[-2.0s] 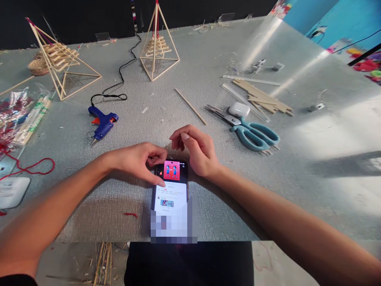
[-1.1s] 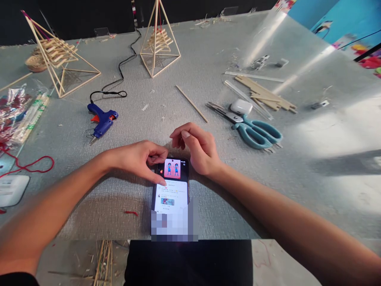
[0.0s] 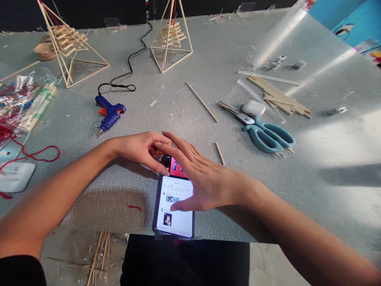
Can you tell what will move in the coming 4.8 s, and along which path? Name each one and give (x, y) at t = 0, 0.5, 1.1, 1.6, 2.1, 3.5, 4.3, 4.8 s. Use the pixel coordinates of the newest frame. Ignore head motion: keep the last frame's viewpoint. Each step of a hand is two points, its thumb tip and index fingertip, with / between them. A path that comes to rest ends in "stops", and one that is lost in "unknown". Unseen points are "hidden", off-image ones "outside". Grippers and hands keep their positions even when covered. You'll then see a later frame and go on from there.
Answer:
left hand: (168, 179)/(155, 155) (168, 180)/(167, 165) (166, 179)/(164, 163) (168, 176)/(156, 155) stops
right hand: (171, 209)/(156, 146) (170, 200)/(157, 143) (171, 192)/(157, 142) (187, 141)/(173, 140) (202, 135)/(187, 145) (190, 146)/(185, 156) (188, 149)/(182, 157) (188, 149)/(182, 157)

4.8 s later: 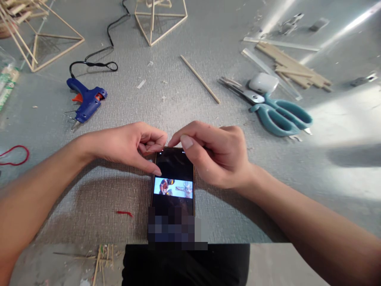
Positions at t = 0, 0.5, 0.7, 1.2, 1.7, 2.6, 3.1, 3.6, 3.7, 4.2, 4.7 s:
left hand: (164, 175)/(143, 151) (163, 175)/(143, 151) (164, 176)/(146, 153) (173, 174)/(152, 160) (163, 154)/(145, 146) (165, 157)/(147, 147) (166, 159)/(144, 147) (167, 157)/(146, 152) (167, 158)/(150, 153) (158, 161)/(141, 145) (157, 160)/(141, 145)
right hand: (181, 141)/(175, 152) (180, 142)/(173, 153) (180, 143)/(174, 153) (178, 146)/(172, 154) (163, 202)/(145, 138) (163, 177)/(149, 142) (165, 170)/(145, 142) (164, 210)/(144, 136) (162, 206)/(143, 137) (199, 168)/(173, 128) (188, 151)/(179, 154)

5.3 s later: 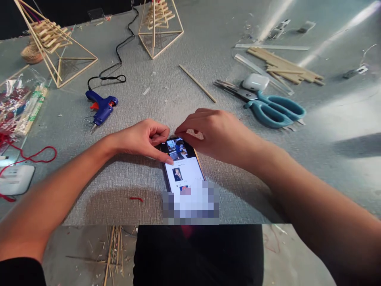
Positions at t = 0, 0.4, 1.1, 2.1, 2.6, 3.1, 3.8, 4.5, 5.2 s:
left hand: (173, 166)/(152, 143) (172, 152)/(149, 140) (166, 167)/(151, 144) (158, 132)/(143, 134) stops
right hand: (182, 135)/(177, 138) (172, 174)/(168, 145) (177, 130)/(173, 137) (171, 158)/(156, 162) (174, 158)/(163, 164) (169, 157)/(160, 133) (169, 150)/(158, 132) (168, 152)/(155, 134) (169, 160)/(154, 135)

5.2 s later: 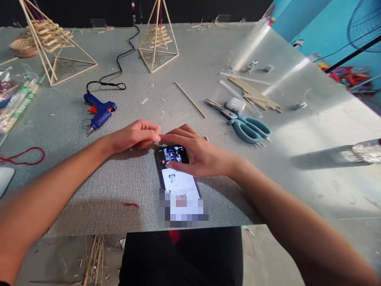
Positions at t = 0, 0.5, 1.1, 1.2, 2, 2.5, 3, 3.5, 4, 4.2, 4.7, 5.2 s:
left hand: (161, 140)/(145, 141) (161, 140)/(145, 141) (161, 140)/(145, 141) (161, 140)/(145, 141) (161, 141)/(145, 141) (162, 141)/(145, 142) (160, 140)/(144, 141) (161, 140)/(145, 142) (171, 136)/(150, 144) stops
right hand: (167, 166)/(154, 142) (173, 187)/(155, 141) (171, 156)/(154, 142) (171, 169)/(155, 143) (171, 165)/(156, 142) (182, 169)/(170, 130) (193, 214)/(196, 154) (191, 157)/(181, 135) (192, 140)/(183, 141) (192, 141)/(183, 141) (178, 174)/(171, 146) (179, 175)/(166, 143)

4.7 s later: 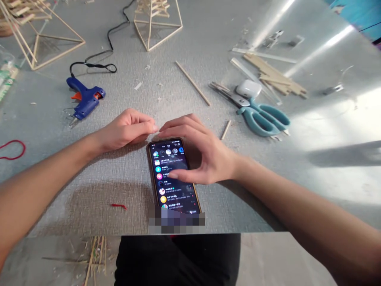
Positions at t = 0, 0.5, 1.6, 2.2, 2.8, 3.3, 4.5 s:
right hand: (168, 175)/(160, 141) (169, 176)/(155, 137) (175, 152)/(161, 132) (172, 159)/(157, 133) (168, 174)/(156, 136) stops

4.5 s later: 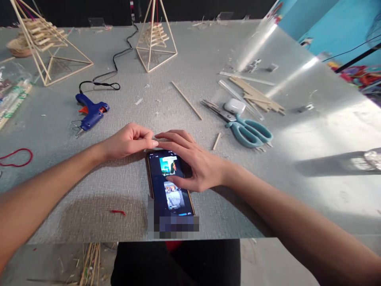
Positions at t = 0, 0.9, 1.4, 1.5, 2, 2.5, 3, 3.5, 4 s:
right hand: (168, 181)/(153, 147) (167, 183)/(153, 147) (171, 166)/(155, 146) (172, 164)/(155, 145) (170, 204)/(153, 144) (174, 168)/(156, 142) (177, 160)/(157, 146) (177, 158)/(159, 143) (177, 159)/(161, 141)

